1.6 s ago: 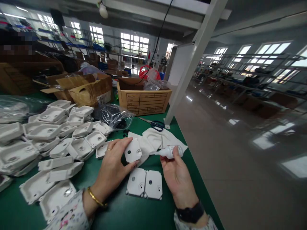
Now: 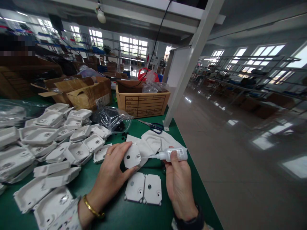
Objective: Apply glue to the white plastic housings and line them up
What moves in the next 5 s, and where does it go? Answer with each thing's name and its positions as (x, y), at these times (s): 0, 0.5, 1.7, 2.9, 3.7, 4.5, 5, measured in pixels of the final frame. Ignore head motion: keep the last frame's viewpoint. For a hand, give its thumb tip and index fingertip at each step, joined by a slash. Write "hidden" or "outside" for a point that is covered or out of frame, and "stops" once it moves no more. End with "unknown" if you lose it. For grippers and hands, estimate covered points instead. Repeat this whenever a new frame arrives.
translucent glue bottle: (174, 155) (174, 156) (174, 161) (168, 172) (164, 189) (182, 158) (193, 154)
white plastic housing: (132, 156) (132, 156) (133, 159) (132, 159) (130, 157) (130, 158) (131, 189)
left hand: (135, 165)/(132, 144) (134, 164)/(132, 143) (135, 168)/(135, 147) (135, 167)/(135, 146) (136, 165)/(130, 146) (134, 167)/(131, 145) (126, 203)/(130, 173)
right hand: (174, 149)/(173, 147) (170, 152)/(172, 149) (165, 161)/(170, 154) (154, 171)/(160, 163) (149, 187)/(159, 171) (186, 155)/(183, 152) (197, 150)/(196, 150)

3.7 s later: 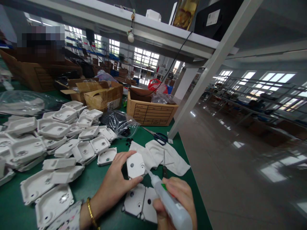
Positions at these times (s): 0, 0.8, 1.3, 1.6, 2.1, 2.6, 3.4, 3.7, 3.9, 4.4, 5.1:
translucent glue bottle: (172, 206) (190, 176) (199, 174) (194, 173) (191, 173) (186, 172) (183, 173) (185, 174) (185, 176) (184, 180) (185, 186)
white plastic housing: (136, 165) (137, 166) (133, 199) stops
white plastic housing: (54, 204) (54, 204) (54, 204) (61, 201) (103, 168) (127, 151) (138, 166) (138, 166) (138, 167) (139, 168) (140, 169)
left hand: (140, 175)/(136, 154) (138, 177)/(137, 152) (125, 215)/(133, 182) (66, 220)/(68, 211) (97, 166)/(107, 158) (126, 150)/(130, 148) (139, 173)/(139, 153) (138, 174)/(139, 153) (139, 174)/(140, 154) (139, 174)/(141, 154) (141, 176)/(143, 156)
right hand: (157, 200)/(167, 186) (194, 173)/(190, 169) (204, 169)/(202, 170) (201, 168)/(198, 169) (200, 168)/(196, 169) (193, 166)/(190, 166) (186, 165)/(184, 162) (186, 167)/(185, 165) (186, 169)/(184, 166) (176, 178)/(180, 170) (172, 183)/(178, 176)

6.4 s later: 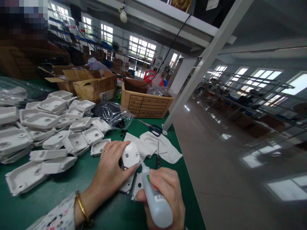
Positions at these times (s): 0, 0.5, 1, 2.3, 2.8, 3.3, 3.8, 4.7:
translucent glue bottle: (156, 199) (176, 190) (179, 174) hidden hidden (178, 155) (171, 159) (173, 159)
white plastic housing: (131, 155) (132, 155) (133, 157) (95, 202) (95, 202) (95, 202) hidden hidden
white plastic housing: (100, 148) (100, 148) (100, 148) (98, 140) (109, 141) (130, 150) (133, 157) (133, 155)
left hand: (134, 162)/(131, 144) (135, 164)/(132, 143) (137, 165)/(132, 143) (109, 154)/(109, 157) (114, 148)/(108, 151) (122, 147)/(130, 140) (128, 150)/(135, 145) (127, 148)/(134, 144)
right hand: (143, 188)/(151, 178) (160, 187)/(168, 172) (170, 174)/(172, 164) unknown

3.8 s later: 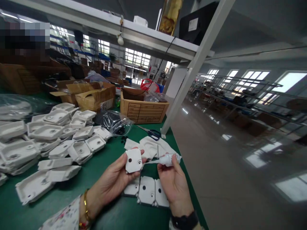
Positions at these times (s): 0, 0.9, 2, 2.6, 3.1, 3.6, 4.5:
translucent glue bottle: (169, 160) (171, 159) (173, 160) (171, 167) (169, 169) (163, 176) (157, 190)
right hand: (173, 153)/(172, 153) (172, 153)/(171, 152) (171, 156)/(171, 154) (162, 164)/(167, 158) (159, 166)/(163, 161) (151, 174)/(157, 166) (145, 184)/(152, 173)

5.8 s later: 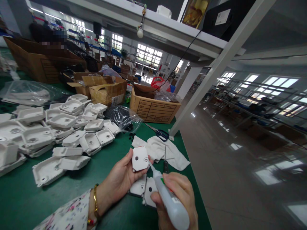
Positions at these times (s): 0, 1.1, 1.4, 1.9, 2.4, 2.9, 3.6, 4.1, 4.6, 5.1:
translucent glue bottle: (171, 201) (149, 204) (164, 200) (211, 168) (207, 167) (204, 165) (187, 163) (179, 164) (185, 166) (189, 167)
white plastic housing: (140, 158) (138, 157) (135, 157) (105, 154) (111, 171) (105, 172) stops
white plastic housing: (75, 163) (75, 163) (75, 163) (75, 163) (75, 163) (79, 160) (137, 148) (142, 165) stops
left hand: (134, 150)/(144, 151) (135, 149)/(140, 146) (134, 149)/(143, 153) (106, 147)/(109, 142) (117, 171)/(117, 159) (80, 164)/(85, 157) (134, 142)/(142, 140) (140, 152)/(148, 157) stops
right hand: (156, 192)/(166, 181) (146, 192)/(149, 188) (153, 197)/(163, 185) (226, 169)/(214, 166) (216, 164)/(211, 166) (212, 164)/(205, 163) (195, 161)/(189, 160) (185, 159)/(182, 158) (191, 160)/(185, 158) (191, 160)/(186, 160)

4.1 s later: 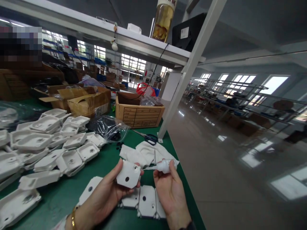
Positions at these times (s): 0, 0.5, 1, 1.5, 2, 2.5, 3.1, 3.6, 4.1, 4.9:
translucent glue bottle: (166, 166) (171, 167) (173, 167) (173, 170) (173, 177) (173, 181) (170, 186) (166, 193) (153, 209) (174, 184)
left hand: (125, 161)/(135, 165) (127, 161)/(136, 166) (127, 162)/(136, 165) (128, 163)/(136, 165) (128, 164)/(135, 166) (127, 164)/(136, 166) (128, 164)/(137, 167) (127, 163)/(136, 166) (126, 161)/(139, 169) (126, 161)/(140, 170)
right hand: (170, 159)/(168, 160) (174, 159)/(170, 159) (173, 160)/(171, 160) (169, 167)/(169, 163) (162, 174)/(167, 168) (162, 176)/(165, 172) (158, 184)/(164, 175) (151, 194)/(159, 178) (141, 197)/(151, 187) (166, 183)/(169, 172)

